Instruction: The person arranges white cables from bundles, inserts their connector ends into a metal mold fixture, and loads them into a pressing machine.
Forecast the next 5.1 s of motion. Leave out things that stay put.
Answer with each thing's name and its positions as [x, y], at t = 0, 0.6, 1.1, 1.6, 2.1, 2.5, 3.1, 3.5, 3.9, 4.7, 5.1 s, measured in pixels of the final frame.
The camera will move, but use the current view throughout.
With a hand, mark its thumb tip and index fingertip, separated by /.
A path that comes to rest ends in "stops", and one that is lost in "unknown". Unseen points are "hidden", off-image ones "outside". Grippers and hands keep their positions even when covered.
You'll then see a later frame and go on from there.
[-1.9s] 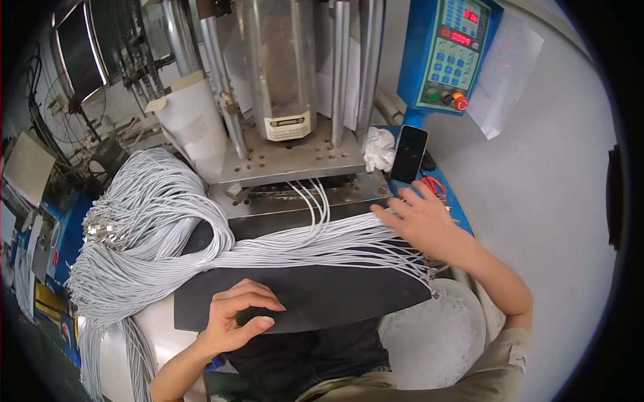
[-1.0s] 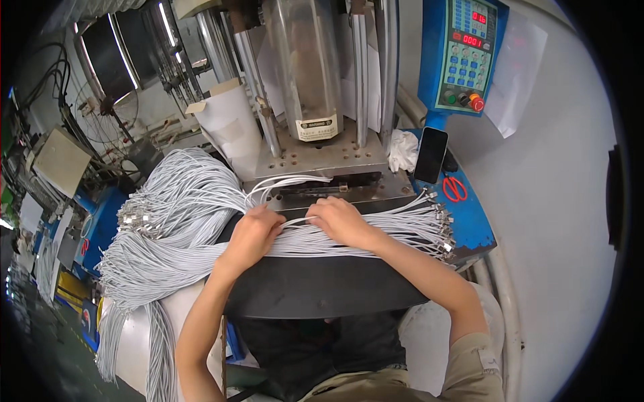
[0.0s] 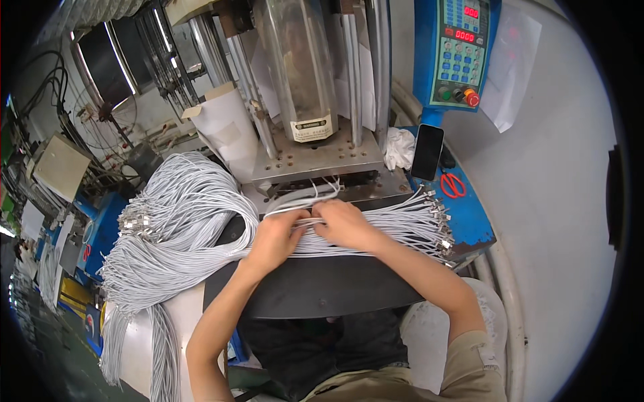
small bunch of white cables: [306, 220] [274, 220] [345, 232] [279, 208] [260, 201] [243, 212] [284, 225] [306, 218] [299, 252] [321, 313] [307, 308]
left hand: [301, 230]/[300, 219] [228, 208]/[227, 227] [335, 240]/[328, 237] [230, 203]/[232, 221] [206, 189]/[199, 213] [192, 197]/[194, 226] [280, 214]/[273, 237] [291, 220]/[288, 229] [288, 254]/[282, 258] [342, 277]/[352, 274] [322, 269]/[320, 268]
right hand: [315, 226]/[319, 217] [335, 229]/[336, 219] [376, 222]/[384, 211] [394, 214]/[397, 212] [414, 229]/[413, 222] [427, 212]/[430, 209] [373, 253]/[368, 203] [340, 231]/[331, 223] [332, 258]/[318, 242] [356, 258]/[335, 239] [346, 192]/[344, 185]

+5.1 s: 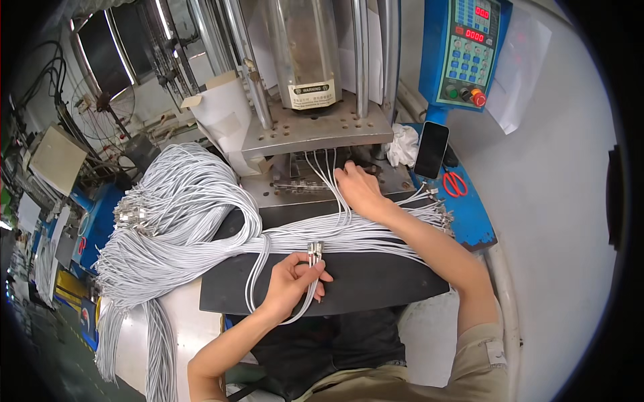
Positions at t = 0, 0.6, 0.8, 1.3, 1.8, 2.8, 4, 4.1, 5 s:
metal mold fixture bar: [309, 185] [358, 215] [331, 224] [330, 237] [336, 239] [336, 253] [367, 203] stops
metal mold fixture bar: hidden hidden hidden hidden hidden hidden hidden [328, 155] [299, 189]
small bunch of white cables: [337, 193] [337, 193] [337, 193] [337, 193] [337, 193] [337, 193] [316, 191] [304, 197] [188, 210]
small bunch of white cables: [304, 305] [300, 308] [295, 306] [298, 312] [307, 315] [326, 320] [354, 281] stops
left hand: [320, 265]/[318, 264] [322, 267]/[322, 271] [315, 267]/[313, 271] [323, 273]/[323, 274] [319, 271]/[326, 277] [322, 276]/[329, 281] [323, 194]/[331, 200] [306, 196]/[314, 204] [184, 198]/[195, 216]
right hand: [346, 186]/[344, 178] [351, 229]/[352, 227] [324, 228]/[332, 235] [327, 235]/[326, 253] [329, 264]/[335, 249] [339, 271]/[337, 255] [349, 123]/[347, 118] [347, 139]/[343, 148] [360, 200]/[367, 187]

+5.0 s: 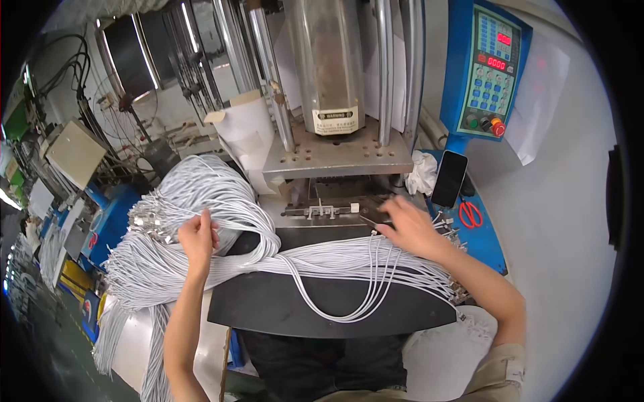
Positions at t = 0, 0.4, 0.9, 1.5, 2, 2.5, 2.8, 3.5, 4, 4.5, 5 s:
small bunch of white cables: [368, 305] [386, 259] [362, 229] [363, 220] [356, 226] stops
large bundle of white cables: [347, 259] [347, 259] [347, 259] [347, 259] [347, 259] [347, 259] [347, 259] [321, 251] [337, 246] [325, 248] [351, 246]
left hand: [206, 208]/[215, 227] [402, 284]/[395, 265] [369, 210]/[357, 212] [396, 290]/[395, 279] [272, 343]/[279, 351] [270, 337]/[285, 357] [283, 345]/[294, 361] [291, 263]/[277, 234] [288, 254]/[284, 242] [286, 247]/[283, 236] [281, 244]/[278, 239]
right hand: [381, 226]/[389, 215] [408, 229]/[417, 233] [368, 159]/[366, 149] [369, 193]/[356, 172] [417, 322]/[397, 303] [414, 324]/[396, 302] [400, 335]/[391, 304] [353, 277]/[333, 236] [421, 254]/[408, 229] [327, 217]/[333, 214] [314, 256]/[311, 232]

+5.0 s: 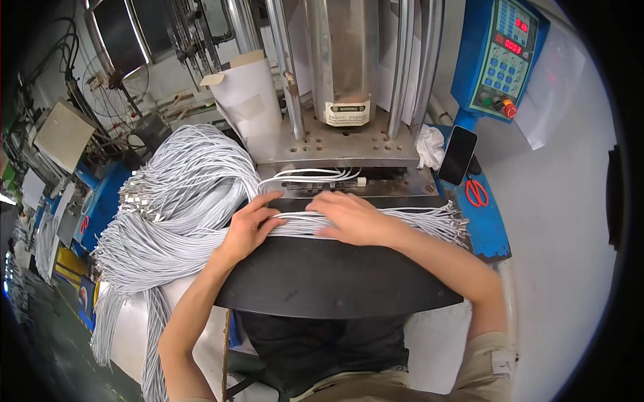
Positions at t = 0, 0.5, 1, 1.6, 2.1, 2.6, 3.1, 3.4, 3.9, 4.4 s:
metal mold fixture bar: [324, 185] [324, 185] [324, 185] [324, 185] [324, 185] [368, 208] [344, 240] [353, 246] stops
small bunch of white cables: [292, 215] [311, 213] [358, 217] [364, 262] [321, 308] [320, 312] [321, 314] [324, 313] stops
left hand: [281, 221]/[278, 215] [277, 226]/[278, 215] [273, 227]/[272, 215] [353, 282]/[351, 244] [339, 262]/[343, 266] [338, 263]/[341, 266] [346, 275]/[348, 278] [344, 274]/[347, 276] [344, 275]/[349, 275] [335, 263]/[341, 267]
right hand: [317, 233]/[313, 207] [369, 216]/[368, 209] [455, 224]/[450, 214] [445, 222]/[447, 213] [382, 199]/[376, 180] [390, 225]/[395, 203] [345, 243]/[350, 255] [356, 248]/[355, 261] [356, 247]/[356, 260] [353, 257]/[349, 251]

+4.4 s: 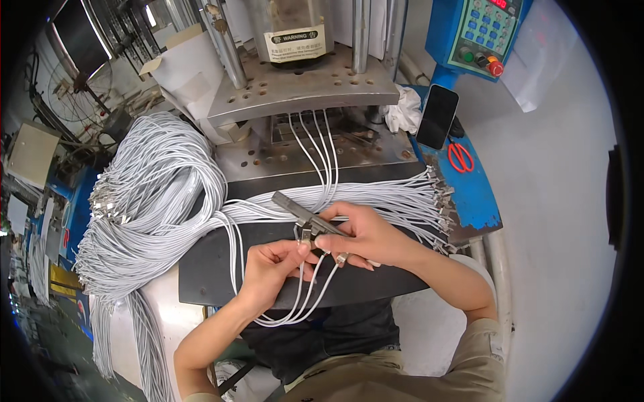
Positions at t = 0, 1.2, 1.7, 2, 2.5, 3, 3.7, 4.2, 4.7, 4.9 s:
metal mold fixture bar: hidden hidden hidden hidden hidden hidden [318, 117] [294, 156] [285, 156] [285, 156]
metal mold fixture bar: [320, 224] [319, 230] [324, 238] [328, 231] [343, 241] [361, 175] [374, 179] [370, 176] [366, 174] [359, 172]
small bunch of white cables: [328, 171] [328, 171] [328, 171] [328, 171] [328, 171] [311, 160] [291, 171] [152, 195] hidden hidden
small bunch of white cables: [300, 305] [300, 308] [301, 310] [304, 309] [336, 307] [351, 259] [354, 260] [354, 260] [353, 251] [358, 210]
left hand: [304, 247]/[313, 251] [313, 263]/[312, 262] [304, 247]/[320, 257] [306, 246]/[322, 256] [317, 265]/[326, 257] [322, 166]/[330, 174] [293, 182]/[305, 193] [135, 178]/[152, 184] [332, 196]/[321, 207] [390, 229]/[379, 210]
right hand: [321, 240]/[319, 233] [324, 259]/[332, 234] [322, 256]/[338, 240] [325, 250]/[338, 235] [350, 252]/[350, 232] [370, 170]/[373, 161] [343, 104]/[343, 114] [307, 151]/[330, 140] [387, 178]/[396, 175] [384, 175]/[393, 173]

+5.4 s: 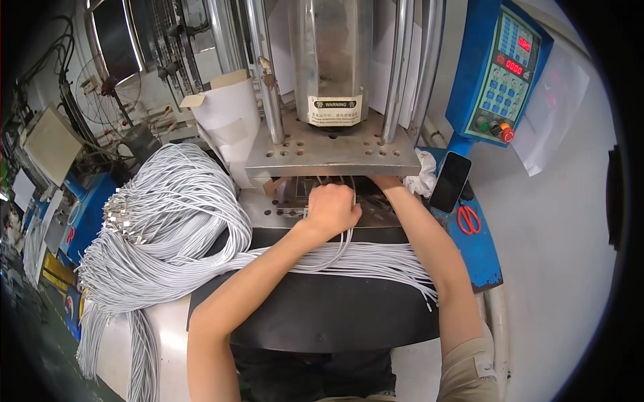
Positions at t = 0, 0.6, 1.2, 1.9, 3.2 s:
small bunch of white cables: [344, 236] [345, 202] [344, 226] stops
large bundle of white cables: [347, 260] [347, 260] [347, 260] [347, 260] [322, 258]
white plastic sprue: [317, 215] [317, 215] [317, 215] [317, 215] [329, 231]
left hand: [357, 208]/[346, 207] [365, 235]/[361, 218] [262, 343]/[268, 350] [272, 337]/[279, 353] [289, 273]/[268, 244]
right hand: [357, 156]/[358, 142] [361, 192]/[346, 168] [406, 332]/[386, 310] [408, 335]/[387, 305] [347, 238]/[349, 229]

